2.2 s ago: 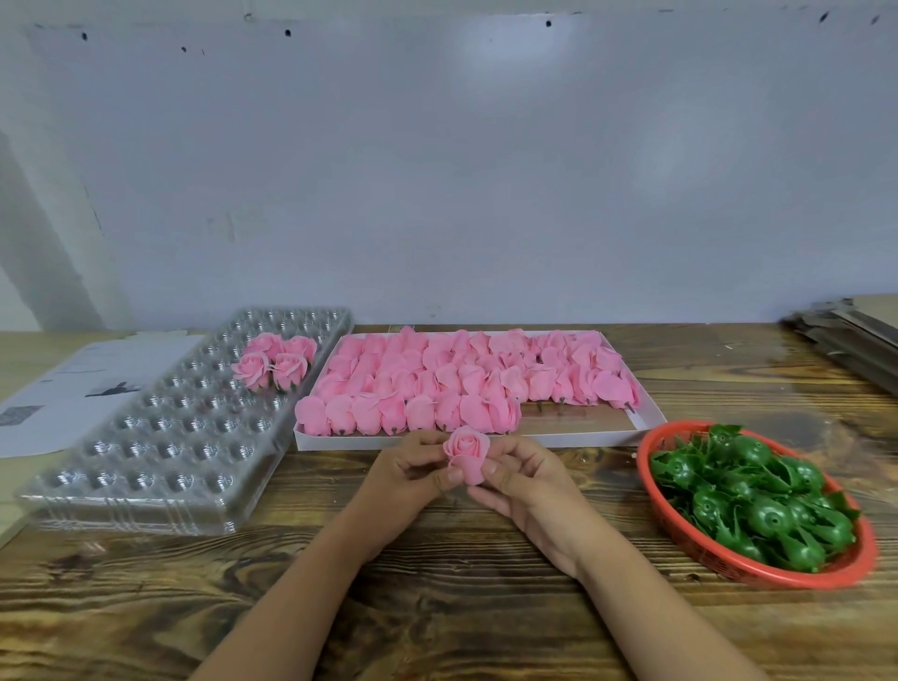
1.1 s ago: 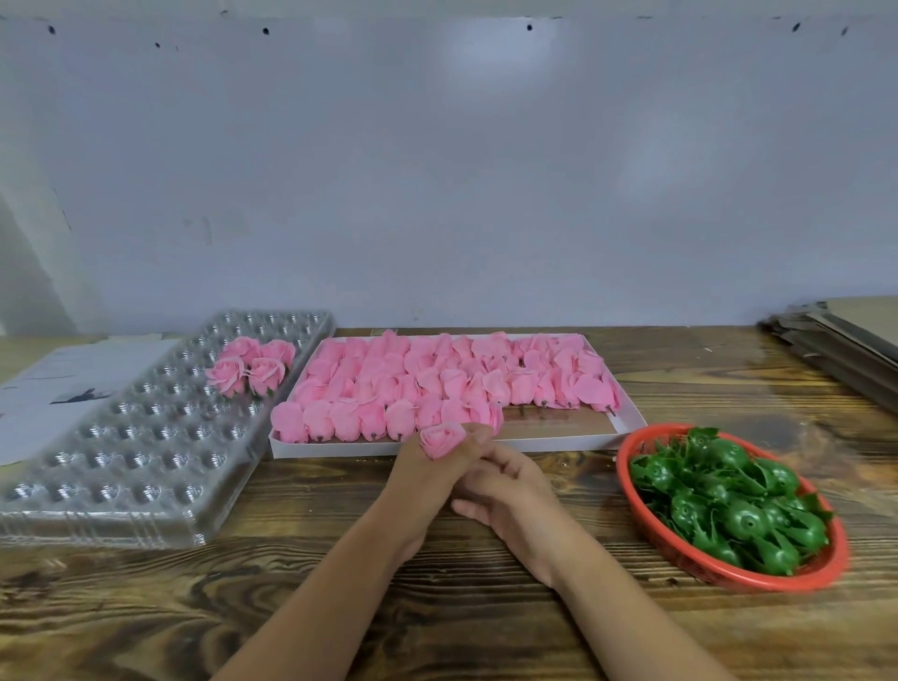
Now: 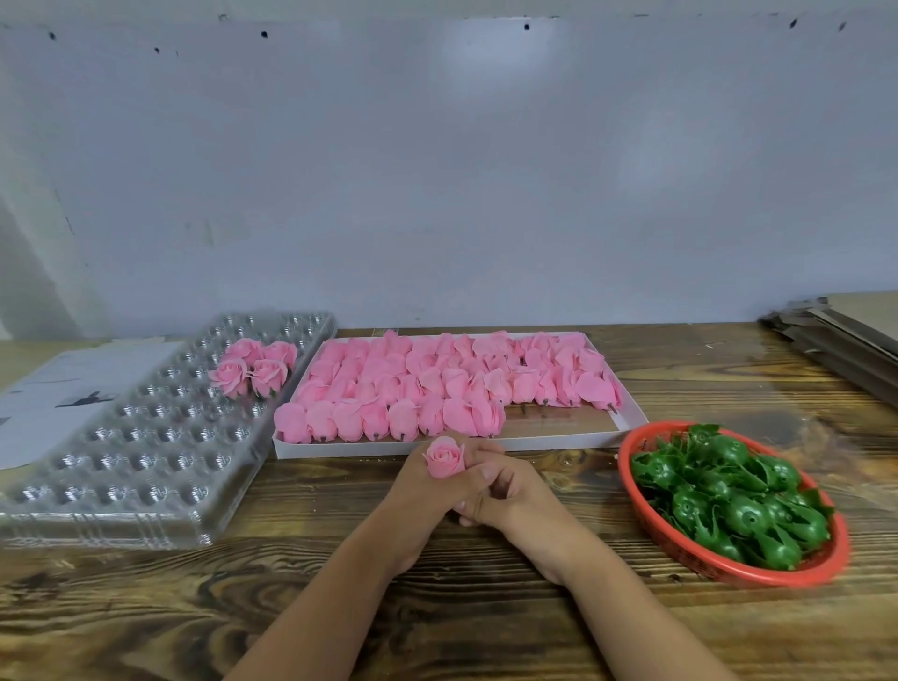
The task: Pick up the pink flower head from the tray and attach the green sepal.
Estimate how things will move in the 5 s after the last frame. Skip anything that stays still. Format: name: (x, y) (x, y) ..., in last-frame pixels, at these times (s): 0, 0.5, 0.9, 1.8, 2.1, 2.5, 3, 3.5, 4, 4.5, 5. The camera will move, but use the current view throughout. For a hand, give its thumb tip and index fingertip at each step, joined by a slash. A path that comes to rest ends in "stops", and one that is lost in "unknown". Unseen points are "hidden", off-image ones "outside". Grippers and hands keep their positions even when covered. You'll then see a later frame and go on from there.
left hand: (500, 466)/(502, 454) (499, 468)/(505, 446) (483, 447)/(494, 442) (482, 448)/(491, 446) (482, 442)/(494, 446) (494, 474)/(493, 456) (482, 456)/(487, 448) (485, 452)/(486, 448) (503, 471)/(510, 455) (487, 451)/(503, 456) (480, 436)/(494, 441)
right hand: (448, 494)/(437, 475) (449, 496)/(434, 459) (445, 495)/(433, 463) (445, 487)/(433, 455) (443, 490)/(431, 456) (445, 495)/(427, 451) (443, 489)/(434, 476) (440, 488)/(427, 477) (444, 494)/(425, 479) (440, 503)/(422, 494) (442, 483)/(433, 475)

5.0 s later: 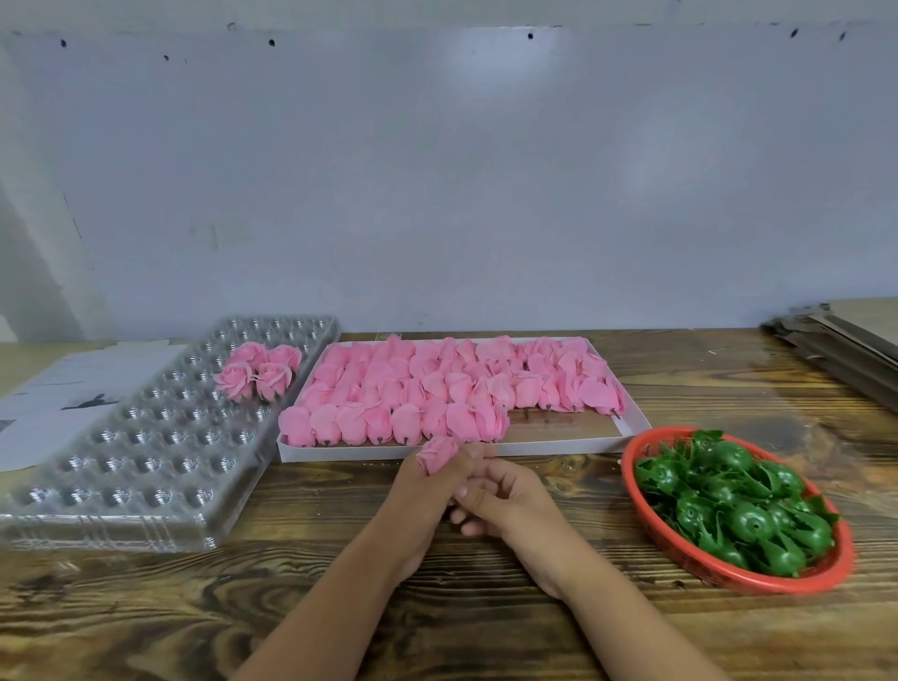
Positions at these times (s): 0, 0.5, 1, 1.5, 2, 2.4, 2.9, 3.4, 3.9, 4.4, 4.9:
pink rose head: (438, 454) (438, 455) (439, 460) (438, 461) (424, 456) (423, 458) (411, 455) stops
left hand: (483, 440)/(497, 446) (480, 436)/(503, 445) (486, 447)/(508, 463) (488, 447)/(504, 456) (468, 431)/(486, 448) (459, 435)/(480, 448) (430, 418)/(434, 444) (423, 416)/(436, 431) (425, 416)/(438, 424) stops
right hand: (446, 487)/(437, 479) (450, 492)/(436, 483) (455, 490)/(437, 498) (449, 491)/(435, 497) (488, 488)/(473, 473) (683, 456)/(653, 430) (675, 442)/(686, 442) (675, 444)/(680, 444) (639, 389)/(675, 419) (472, 467)/(475, 449) (478, 483)/(487, 458)

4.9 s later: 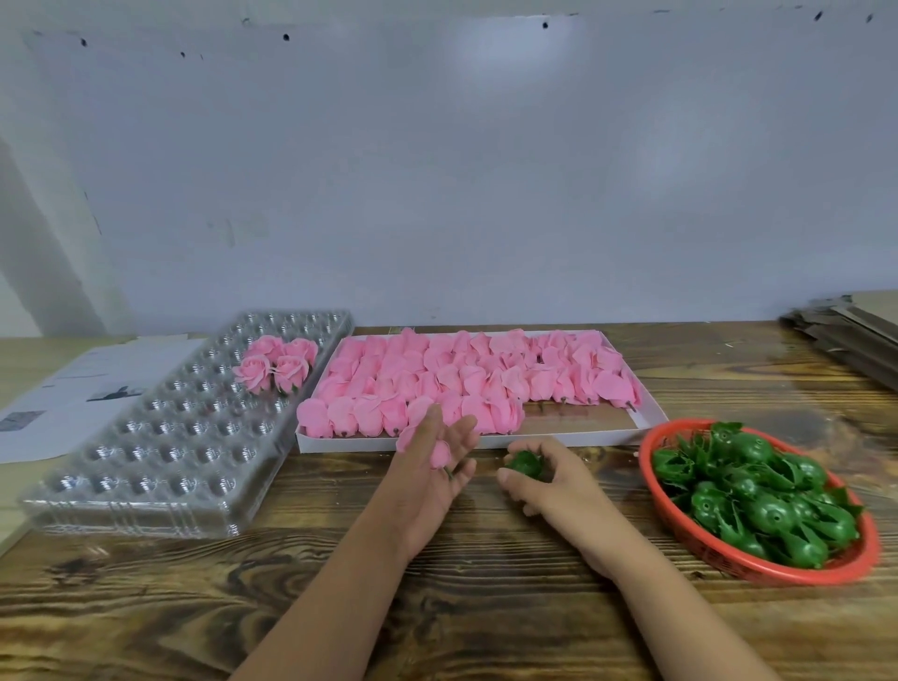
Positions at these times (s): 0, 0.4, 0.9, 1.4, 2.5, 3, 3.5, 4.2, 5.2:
pink rose head: (425, 447) (425, 447) (426, 444) (437, 447) (445, 447) stops
green plastic sepal: (526, 465) (506, 464) (487, 481) (468, 480) (476, 477) stops
left hand: (441, 408)/(453, 411) (439, 408)/(450, 415) (440, 405)/(451, 401) (448, 401)/(492, 412) (472, 417)/(498, 399) (491, 423)/(508, 401) (491, 427)/(508, 401) (488, 430)/(505, 396) (465, 410)/(503, 426)
right hand: (495, 474)/(504, 450) (522, 454)/(484, 451) (493, 473)/(470, 466) (474, 472)/(454, 470) (481, 467)/(459, 464) (489, 477)/(468, 460) (486, 481)/(470, 462) (475, 499)/(464, 457) (479, 500)/(471, 450)

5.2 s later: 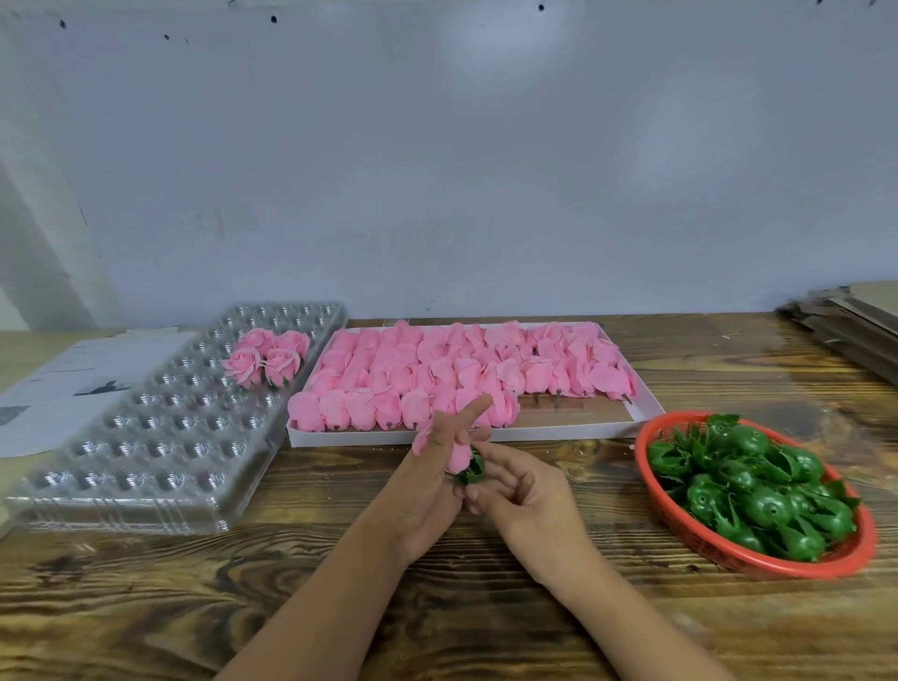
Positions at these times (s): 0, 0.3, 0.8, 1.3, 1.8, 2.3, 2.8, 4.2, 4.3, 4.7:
pink rose head: (439, 447) (437, 448) (437, 442) (439, 445) (445, 444) (482, 437) (480, 446) stops
green plastic sepal: (470, 469) (467, 473) (473, 469) (476, 466) (483, 459) (514, 439) (509, 442) (508, 441) (508, 441) (503, 461)
left hand: (457, 404)/(497, 420) (454, 408)/(477, 429) (459, 411)/(485, 422) (467, 412)/(492, 430) (472, 411)/(500, 406) (501, 445)/(492, 402) (492, 451)/(492, 429) (489, 447)/(491, 427) (488, 448)/(491, 430) (486, 443)/(479, 412)
right hand: (473, 494)/(464, 444) (468, 495)/(456, 450) (470, 487)/(460, 447) (470, 486)/(463, 435) (471, 474)/(464, 435) (502, 453)/(493, 428) (495, 454)/(500, 422) (505, 460)/(508, 417) (504, 461)/(507, 419) (480, 479)/(477, 437)

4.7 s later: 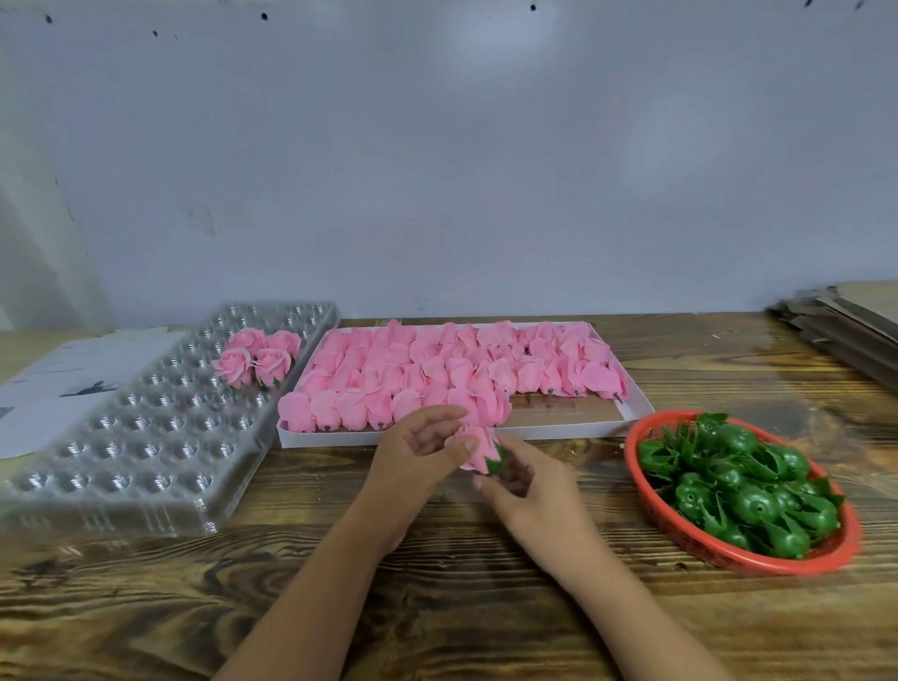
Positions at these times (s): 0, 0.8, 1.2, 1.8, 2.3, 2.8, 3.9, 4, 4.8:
pink rose head: (474, 448) (464, 458) (470, 453) (463, 465) (464, 472) (466, 464) (474, 443) (474, 445) (243, 373)
left hand: (476, 442)/(469, 412) (503, 471)/(508, 452) (514, 466)/(509, 435) (513, 475)/(512, 454) (480, 421)/(492, 422) (513, 478)/(513, 448) (493, 467)/(490, 430) (492, 467)/(490, 431) (263, 391)/(249, 374)
right hand: (471, 479)/(467, 437) (453, 499)/(442, 477) (470, 486)/(453, 480) (461, 500)/(445, 484) (456, 497)/(447, 491) (468, 500)/(452, 484) (465, 476)/(470, 469) (465, 478)/(472, 470) (484, 474)/(486, 440)

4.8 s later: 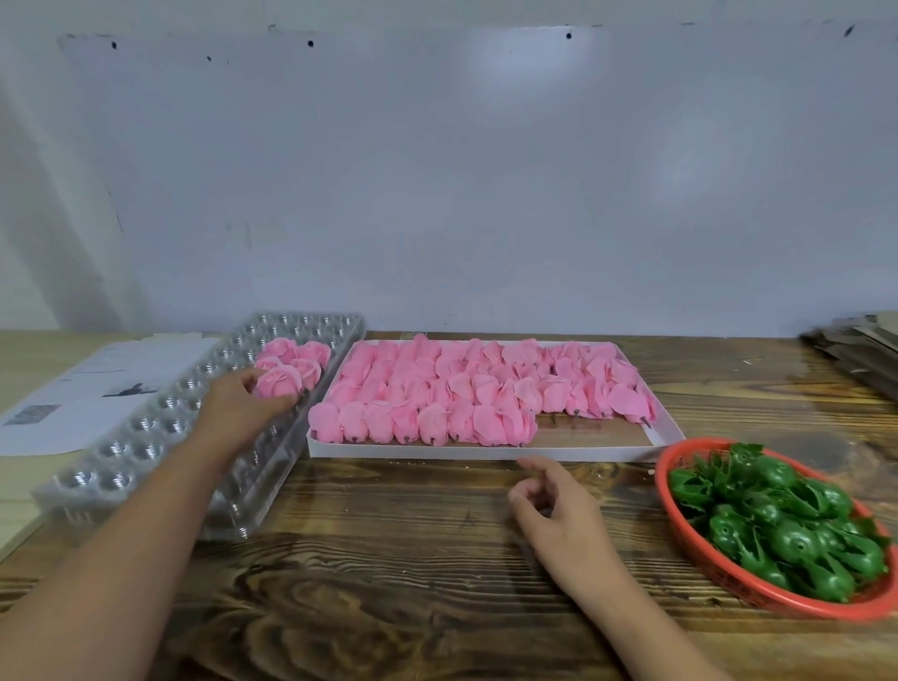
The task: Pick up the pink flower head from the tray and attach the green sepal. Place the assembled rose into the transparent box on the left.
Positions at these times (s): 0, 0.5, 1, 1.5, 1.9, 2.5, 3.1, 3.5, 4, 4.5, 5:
pink rose head: (278, 383) (279, 388) (238, 376) (225, 377) (229, 362) (241, 370) stops
left hand: (294, 401)/(281, 383) (294, 404)/(270, 387) (254, 388)/(236, 380) (240, 388)/(222, 388) (247, 376)/(225, 371) (252, 386)/(236, 383) (256, 390)/(237, 389) (237, 391)/(199, 359) (375, 423)/(373, 400) (427, 460)/(422, 469) (428, 464)/(423, 473)
right hand: (510, 494)/(512, 460) (513, 495)/(512, 460) (516, 495)/(512, 464) (518, 496)/(511, 463) (514, 497)/(507, 464) (513, 497)/(504, 464) (513, 498)/(506, 463) (514, 500)/(508, 464) (518, 499)/(511, 466) (521, 485)/(513, 467) (696, 468)/(692, 472)

